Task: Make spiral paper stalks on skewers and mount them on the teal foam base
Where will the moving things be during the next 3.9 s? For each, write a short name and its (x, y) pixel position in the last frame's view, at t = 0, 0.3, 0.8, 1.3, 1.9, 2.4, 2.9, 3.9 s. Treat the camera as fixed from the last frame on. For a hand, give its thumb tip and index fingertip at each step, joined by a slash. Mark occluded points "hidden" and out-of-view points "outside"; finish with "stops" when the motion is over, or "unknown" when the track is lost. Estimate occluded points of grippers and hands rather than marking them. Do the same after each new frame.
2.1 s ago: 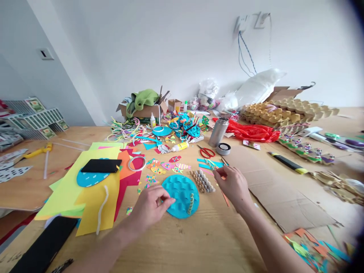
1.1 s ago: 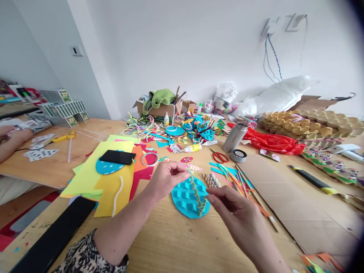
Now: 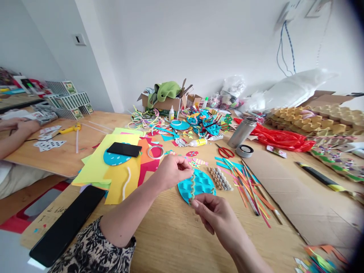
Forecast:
yellow-green spiral paper stalk: (193, 185) (195, 191) (195, 196) (196, 199) (196, 201) (194, 197) stops
left hand: (192, 173)/(191, 174) (196, 180)/(194, 181) (200, 188)/(202, 190) (204, 192)/(204, 191) (204, 195)/(203, 193) (204, 194)/(204, 181) (199, 183)/(201, 182) (187, 186)/(192, 185)
right hand: (192, 199)/(194, 209) (190, 204)/(194, 213) (194, 208)/(196, 216) (194, 206)/(197, 213) (193, 207)/(196, 215) (193, 201)/(192, 207) (192, 200)/(192, 206) (191, 199)/(190, 203)

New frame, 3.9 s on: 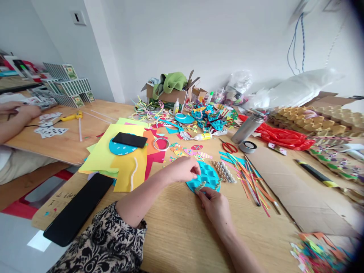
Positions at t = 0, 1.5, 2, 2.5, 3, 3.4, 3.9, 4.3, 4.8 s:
left hand: (196, 177)/(200, 177) (193, 186)/(198, 183) (204, 181)/(203, 181) (202, 176)/(200, 178) (203, 176)/(202, 179) (201, 186)/(203, 178) (200, 185)/(201, 185) stops

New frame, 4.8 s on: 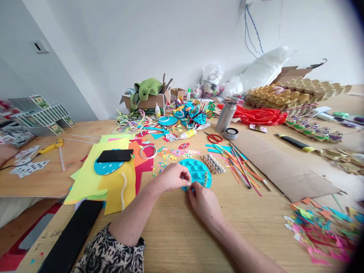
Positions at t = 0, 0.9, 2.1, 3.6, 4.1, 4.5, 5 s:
white spiral paper stalk: hidden hidden hidden hidden (220, 144) (209, 146) (207, 150)
left hand: (189, 184)/(190, 183) (189, 185)/(190, 184) (184, 191)/(188, 184) (183, 173)/(187, 179) (187, 164)/(189, 166) (208, 147)/(205, 146) (209, 145)/(207, 146)
right hand: (191, 189)/(190, 192) (193, 193)/(192, 192) (220, 175)/(220, 178) (223, 165)/(225, 170) (220, 150)/(222, 155) (210, 150)/(214, 158) (207, 154)/(209, 160)

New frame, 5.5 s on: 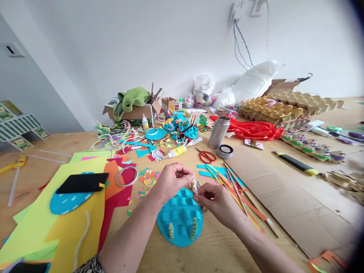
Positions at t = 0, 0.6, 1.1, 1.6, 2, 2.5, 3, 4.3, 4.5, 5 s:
white spiral paper stalk: (195, 186) (200, 187) (204, 186) (205, 185) (204, 190) (204, 196) (205, 199) (202, 201) stops
left hand: (197, 177)/(195, 177) (196, 180)/(197, 173) (189, 190)/(197, 189) (191, 194)/(198, 193) (199, 197)/(203, 190) (205, 193)/(209, 196) stops
right hand: (194, 196)/(199, 202) (198, 198)/(202, 202) (203, 195)/(206, 200) (203, 195)/(205, 200) (200, 200)/(204, 208) (199, 202)/(204, 210) (200, 204)/(204, 212) stops

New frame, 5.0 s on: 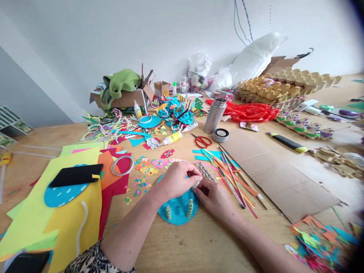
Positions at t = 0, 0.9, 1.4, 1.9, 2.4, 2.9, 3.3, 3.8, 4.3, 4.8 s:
left hand: (199, 178)/(203, 180) (200, 187)/(201, 181) (196, 181)/(201, 182) (192, 181)/(196, 182) (201, 187)/(201, 183) (197, 180)/(201, 181) stops
right hand: (195, 188)/(197, 194) (195, 187)/(197, 194) (196, 188)/(196, 194) (197, 189)/(197, 194) (196, 188)/(195, 193) (197, 189)/(197, 193) (197, 189)/(196, 193) (197, 189)/(197, 194) (196, 188)/(197, 193) (203, 190)/(196, 193)

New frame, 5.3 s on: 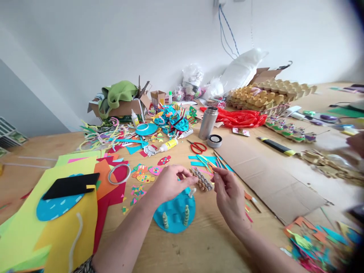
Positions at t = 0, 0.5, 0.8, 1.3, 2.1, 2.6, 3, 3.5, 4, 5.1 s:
left hand: (197, 179)/(193, 181) (190, 190)/(193, 182) (198, 195)/(200, 188) (197, 187)/(199, 186) (194, 181)/(194, 185) (196, 184)/(196, 183) (197, 187)/(195, 183) (192, 178)/(192, 177) (189, 184)/(193, 180) (191, 180)/(193, 183)
right hand: (214, 174)/(211, 171) (209, 177)/(205, 175) (197, 189)/(195, 191) (192, 194)/(191, 197) (193, 195)/(195, 201) (197, 194)/(194, 197) (209, 177)/(206, 180) (207, 180)/(207, 184) (207, 180)/(208, 184) (189, 194)/(195, 200)

